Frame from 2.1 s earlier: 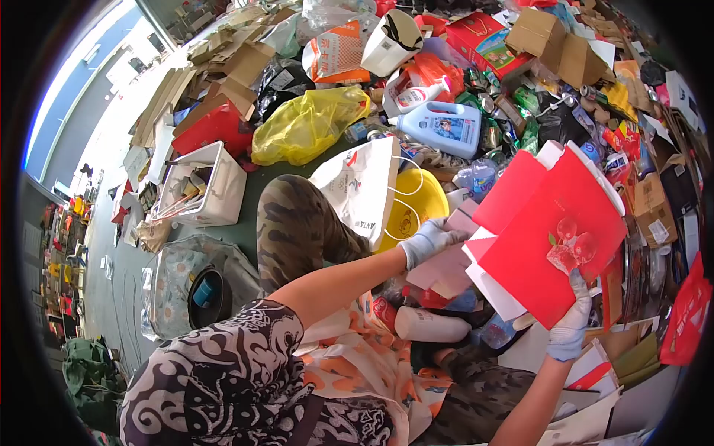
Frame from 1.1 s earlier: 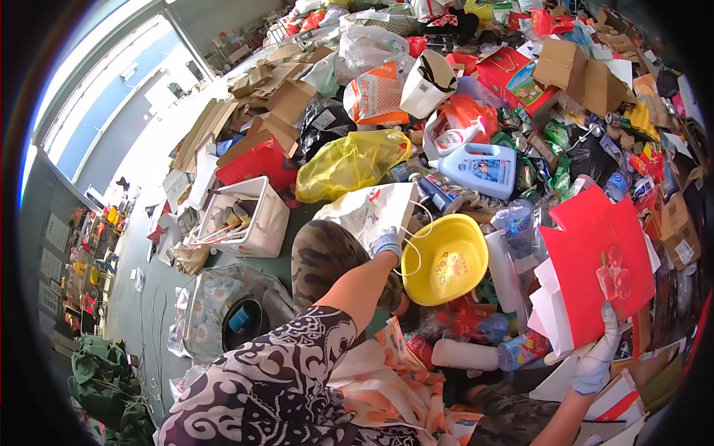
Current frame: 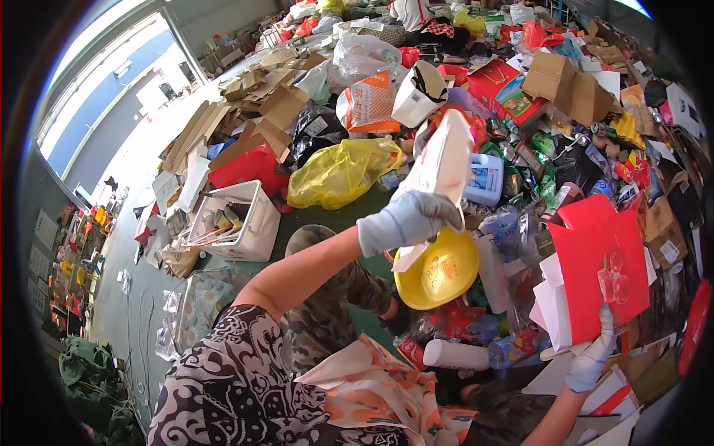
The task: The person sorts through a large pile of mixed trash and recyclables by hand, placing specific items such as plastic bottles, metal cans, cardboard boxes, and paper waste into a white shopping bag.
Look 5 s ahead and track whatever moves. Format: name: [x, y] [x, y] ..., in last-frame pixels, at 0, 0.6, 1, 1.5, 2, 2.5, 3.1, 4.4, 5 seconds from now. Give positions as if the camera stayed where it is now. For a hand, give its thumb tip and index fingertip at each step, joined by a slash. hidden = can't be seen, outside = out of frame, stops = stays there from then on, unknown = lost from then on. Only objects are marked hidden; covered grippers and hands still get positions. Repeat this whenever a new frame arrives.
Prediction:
stack of red and white flattened card: [597, 271] [570, 293] [570, 279] [641, 287] [520, 310] [488, 285] [432, 244] hidden hidden
white ANTA paper shopping bag: [438, 178] [464, 310] [484, 316] [488, 298] [396, 248] [365, 224] [399, 241] [379, 192] [338, 188]
white-handled knife: [567, 350] [537, 362] [532, 351] [586, 354] hidden hidden [529, 317] hidden hidden
large white card sheet: [549, 377] [549, 377] [549, 377] [549, 377] [549, 377] [549, 377] [549, 377] [528, 296] [525, 266]
left hand: [438, 228]/[456, 229] [492, 367]/[512, 309] [478, 374]/[502, 372] [515, 251]/[507, 261] [496, 211]/[495, 242] [501, 290]/[496, 304] [417, 156]/[433, 182] [481, 167]/[468, 200] [459, 175]/[446, 212]
right hand: [608, 307]/[607, 295] [570, 312]/[587, 302] [561, 300]/[595, 293] [627, 331]/[636, 320] [525, 343]/[538, 333] [507, 278]/[512, 261] [567, 306]/[568, 285] [577, 341]/[587, 323] [574, 281]/[579, 273]

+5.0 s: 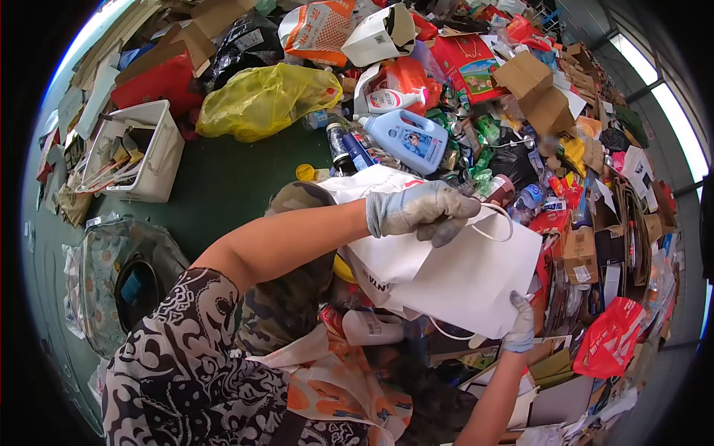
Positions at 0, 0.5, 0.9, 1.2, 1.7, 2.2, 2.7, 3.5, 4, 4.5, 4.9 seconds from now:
white ANTA paper shopping bag: [377, 240] [393, 241] [401, 244] [420, 257] [439, 241] [470, 254] [471, 254] [400, 236] [431, 255] [437, 269] [447, 268]
white-handled knife: hidden [508, 312] [484, 330] hidden hidden hidden hidden hidden hidden hidden hidden
large white card sheet: [474, 273] [498, 252] [481, 265] [468, 271] [461, 231] [470, 235] [473, 238] [456, 236] [443, 234] [450, 250] [456, 245]
dark brown flat cardboard piece: [452, 345] [452, 345] [452, 345] [452, 345] [452, 345] [452, 345] [471, 341] [470, 282] [419, 249] [428, 257] [434, 259]
white paper packaging scrap: [416, 434] [416, 434] [416, 434] [416, 434] [416, 434] [416, 434] [416, 434] [416, 434] [416, 434] [416, 434] [456, 426]
left hand: [475, 201]/[444, 235] [471, 248]/[443, 259] [482, 211]/[454, 237] [496, 218]/[472, 245] [465, 152]/[456, 180] [485, 182]/[475, 200] [490, 194]/[481, 216] [476, 200]/[462, 227] [455, 170]/[445, 186] [480, 183]/[468, 200] [485, 191]/[476, 201]
right hand: [511, 294]/[515, 285] [547, 258]/[538, 250] [513, 283]/[507, 275] [463, 277]/[465, 260] [496, 279]/[497, 276] [465, 365]/[451, 364] [440, 347]/[442, 363] [503, 293]/[502, 286] [505, 314]/[504, 307] [392, 407]/[401, 416] [456, 431]/[458, 431]

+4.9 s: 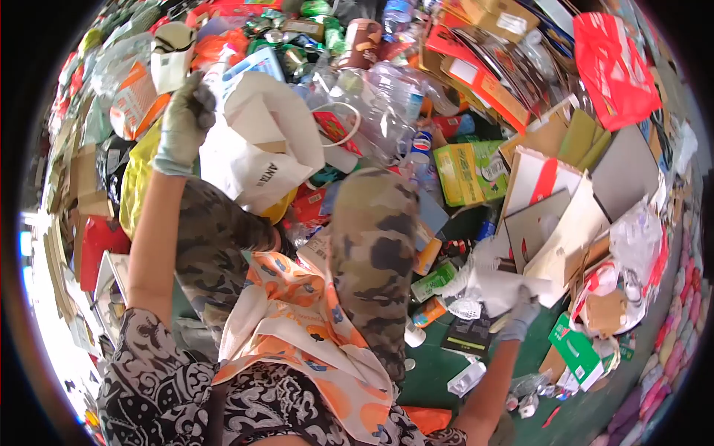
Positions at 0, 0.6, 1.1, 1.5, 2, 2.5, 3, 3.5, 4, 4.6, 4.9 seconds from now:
white ANTA paper shopping bag: [259, 145] [242, 166] [242, 156] [236, 157] [235, 161] [238, 157] [245, 165] [256, 157] [248, 160] [243, 157] [243, 157]
white-handled knife: hidden hidden hidden hidden hidden [417, 136] [455, 158] [485, 178] [508, 195] [436, 166] [440, 85]
white paper packaging scrap: [504, 285] [304, 153] [200, 103] hidden hidden hidden hidden hidden hidden hidden hidden
clear plastic bag with red label: hidden hidden hidden [372, 136] [443, 98] [430, 20] [292, 72] [283, 68] stops
green and white cardboard carton: [471, 173] [471, 173] [471, 173] [471, 173] [471, 173] [471, 173] [471, 173] [471, 173] [466, 109] [328, 59] [344, 130]
left hand: [194, 76]/[196, 89] [162, 116]/[172, 137] [134, 124]/[144, 133] [139, 113]/[152, 128] [151, 109]/[164, 123] [206, 133]/[217, 134] [200, 126]/[208, 134] [229, 113]/[227, 131] [227, 103]/[228, 115] [234, 122]/[248, 88] [233, 175]/[280, 144]
right hand: [521, 287]/[526, 284] [252, 154]/[260, 151] [203, 135]/[207, 123] [364, 158]/[375, 137] [457, 124]/[462, 111] [402, 52]/[398, 46] [423, 70]/[430, 71] [447, 200]/[446, 209] [512, 139]/[515, 144] [535, 31]/[484, 6] [459, 18]/[437, 6]

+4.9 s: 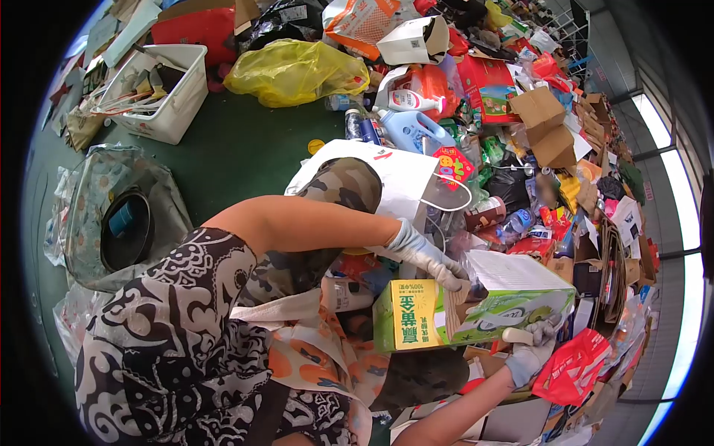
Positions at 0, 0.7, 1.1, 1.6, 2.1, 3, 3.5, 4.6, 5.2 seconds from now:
white-handled knife: [520, 336] [432, 381] [432, 385] [412, 375] [471, 348] [425, 371] [419, 373] [425, 366] [442, 319]
green and white cardboard carton: [474, 303] [404, 314] [431, 318] [437, 322] [437, 325] [431, 330] [424, 330] [427, 324] [451, 289]
left hand: [456, 289]/[464, 287] [425, 272]/[422, 279] [448, 272]/[445, 286] [456, 279]/[447, 289] [451, 279]/[439, 284] [446, 289]/[437, 293] [444, 285]/[436, 289] [440, 279]/[435, 284] [425, 339]/[436, 286]
right hand: [554, 329]/[556, 314] [488, 337]/[469, 326] [473, 363]/[479, 348] [410, 379]/[391, 369] [464, 354]/[480, 345] [412, 377]/[432, 365] [413, 384]/[419, 381] [421, 361]/[420, 363] [447, 322]/[441, 327]

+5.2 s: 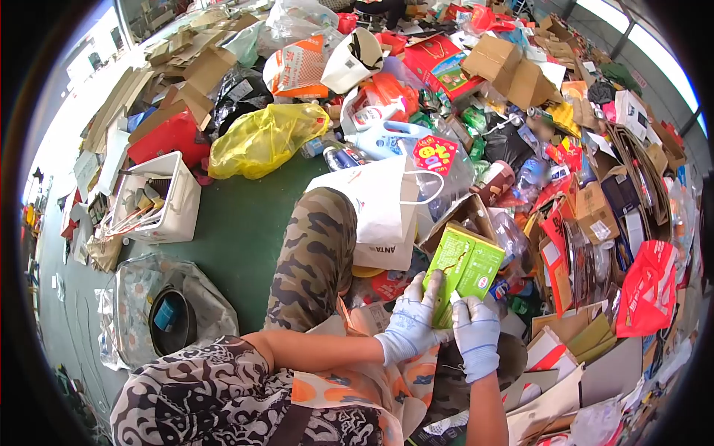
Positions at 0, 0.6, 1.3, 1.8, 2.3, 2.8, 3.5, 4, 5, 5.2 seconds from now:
white-handled knife: [456, 301] [442, 287] [516, 262] [531, 249] [545, 237] [521, 214] hidden hidden [526, 247] [526, 231]
green and white cardboard carton: [461, 268] [453, 250] [483, 231] [482, 234] [495, 227] [478, 217] [483, 205] [481, 224] [490, 237] [492, 224]
left hand: [450, 328]/[435, 269] [436, 300]/[425, 258] [465, 257]/[463, 205] [465, 257]/[474, 208] [485, 251]/[497, 201] [476, 237]/[480, 191] [459, 210]/[461, 177] [477, 229]/[477, 194] [473, 230]/[470, 199] [475, 287]/[479, 264]
right hand: [461, 301]/[460, 310] [443, 294]/[447, 297] [475, 264]/[475, 259] [486, 253]/[488, 251] [510, 241]/[511, 244] [487, 227]/[523, 196] [478, 219]/[523, 211] [495, 246]/[535, 224] [510, 258]/[534, 228] [512, 246]/[539, 221]

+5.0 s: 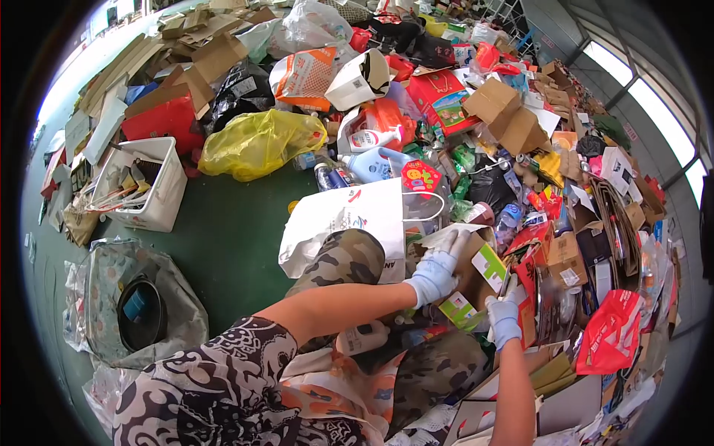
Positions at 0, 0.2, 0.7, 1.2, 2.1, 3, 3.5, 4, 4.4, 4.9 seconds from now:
white-handled knife: [502, 290] [503, 276] [479, 245] [473, 303] [451, 313] [477, 309] [473, 315] [468, 320] hidden hidden
green and white cardboard carton: [471, 279] [474, 267] [454, 252] [440, 226] [442, 228] [451, 224] [441, 235] [439, 242] [413, 253] hidden
left hand: [458, 271]/[459, 243] [453, 322]/[459, 302] [479, 292]/[469, 285] [471, 224]/[470, 222] [473, 237]/[472, 233] [475, 261]/[481, 230] [445, 284]/[466, 266] [434, 201]/[435, 177] [401, 211]/[405, 204] unknown
right hand: [486, 299]/[511, 274] [489, 288]/[516, 268] [464, 266]/[499, 237] [479, 281]/[472, 282] [456, 281]/[451, 283] [487, 272]/[491, 257] [457, 276]/[479, 253] [466, 287]/[486, 258] [371, 302]/[396, 256] unknown

